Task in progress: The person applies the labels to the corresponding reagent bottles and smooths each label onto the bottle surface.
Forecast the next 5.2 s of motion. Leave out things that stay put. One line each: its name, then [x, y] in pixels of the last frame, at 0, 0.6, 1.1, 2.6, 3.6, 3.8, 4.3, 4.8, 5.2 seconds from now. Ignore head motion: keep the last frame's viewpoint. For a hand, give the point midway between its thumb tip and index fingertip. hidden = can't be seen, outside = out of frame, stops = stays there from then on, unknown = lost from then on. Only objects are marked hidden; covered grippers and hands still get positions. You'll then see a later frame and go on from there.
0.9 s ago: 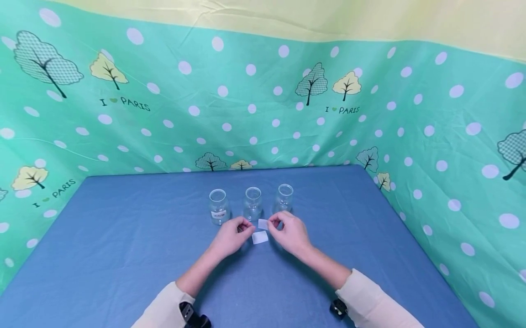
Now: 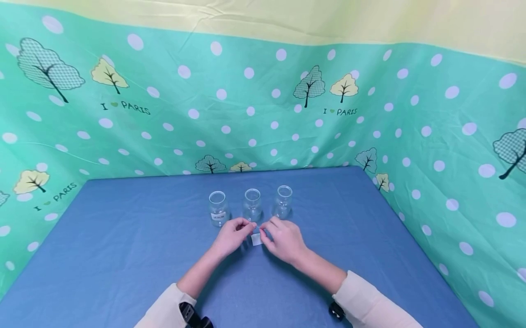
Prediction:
white handwritten label: [257, 227] [259, 224] [258, 225] [257, 220] [255, 215] stops
left hand: [251, 229] [250, 228] [248, 228] [247, 224] [244, 219] [244, 219] [244, 218] [243, 217] [241, 213]
right hand: [258, 232] [256, 234] [261, 229] [261, 220] [257, 216] [257, 215] [257, 214] [257, 213] [258, 208]

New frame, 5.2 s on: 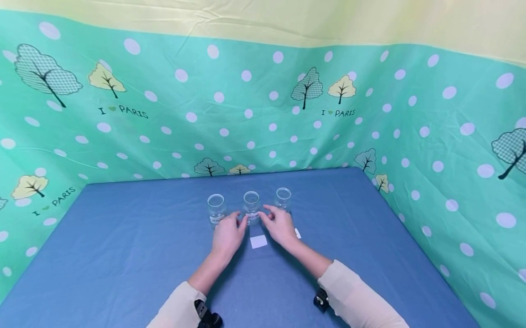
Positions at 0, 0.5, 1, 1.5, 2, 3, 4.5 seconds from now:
left hand: [240, 216] [241, 215] [240, 215] [240, 216] [240, 216] [239, 218] [281, 241]
right hand: [257, 211] [256, 211] [256, 211] [256, 213] [256, 214] [257, 213] [294, 228]

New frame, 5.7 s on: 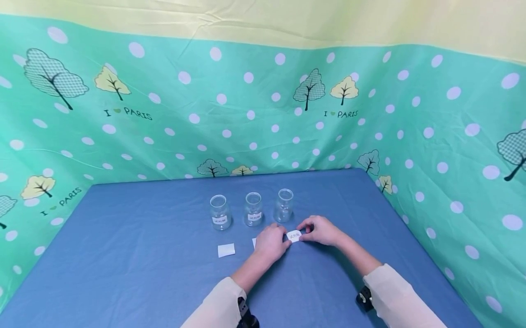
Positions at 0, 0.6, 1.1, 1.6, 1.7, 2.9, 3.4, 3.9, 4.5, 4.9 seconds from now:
white handwritten label: [294, 236] [294, 235] [291, 231] [289, 230] [289, 230] [281, 229] [279, 229] [279, 227] [283, 221] [284, 216]
left hand: [286, 242] [285, 240] [283, 237] [281, 238] [280, 238] [279, 232] [278, 232] [277, 231] [275, 231] [272, 230]
right hand: [296, 236] [296, 236] [294, 234] [291, 233] [290, 232] [279, 231] [278, 230] [279, 228] [284, 221] [287, 217]

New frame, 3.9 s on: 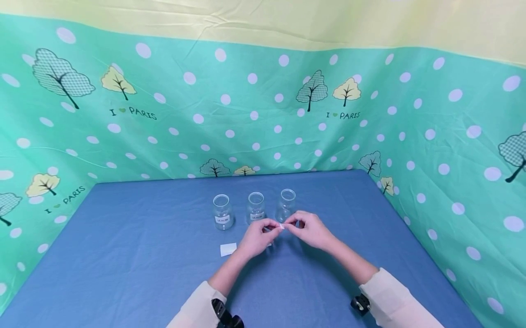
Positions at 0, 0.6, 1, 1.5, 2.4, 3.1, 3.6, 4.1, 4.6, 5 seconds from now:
white handwritten label: [282, 226] [286, 221] [287, 216] [287, 216] [298, 211] [299, 212] [297, 212] stops
white label backing paper: hidden [283, 223] [283, 222] [281, 222] [289, 224] [294, 231] [291, 232] [291, 235] stops
left hand: [279, 231] [277, 230] [274, 230] [272, 229] [280, 233] [287, 238] [283, 241] [282, 245] [281, 243] [278, 239]
right hand: [281, 227] [287, 221] [290, 217] [291, 216] [303, 210] [303, 211] [302, 212] stops

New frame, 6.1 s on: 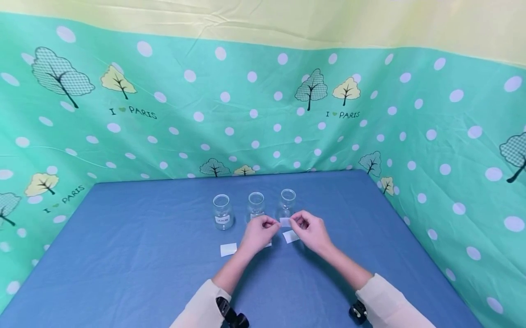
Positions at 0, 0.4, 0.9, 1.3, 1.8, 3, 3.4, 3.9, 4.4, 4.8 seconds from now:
left hand: [277, 226] [276, 222] [275, 223] [274, 224] [274, 223] [281, 220] [283, 218] stops
right hand: [288, 222] [284, 224] [281, 230] [281, 232] [288, 225] [293, 217] [294, 215] stops

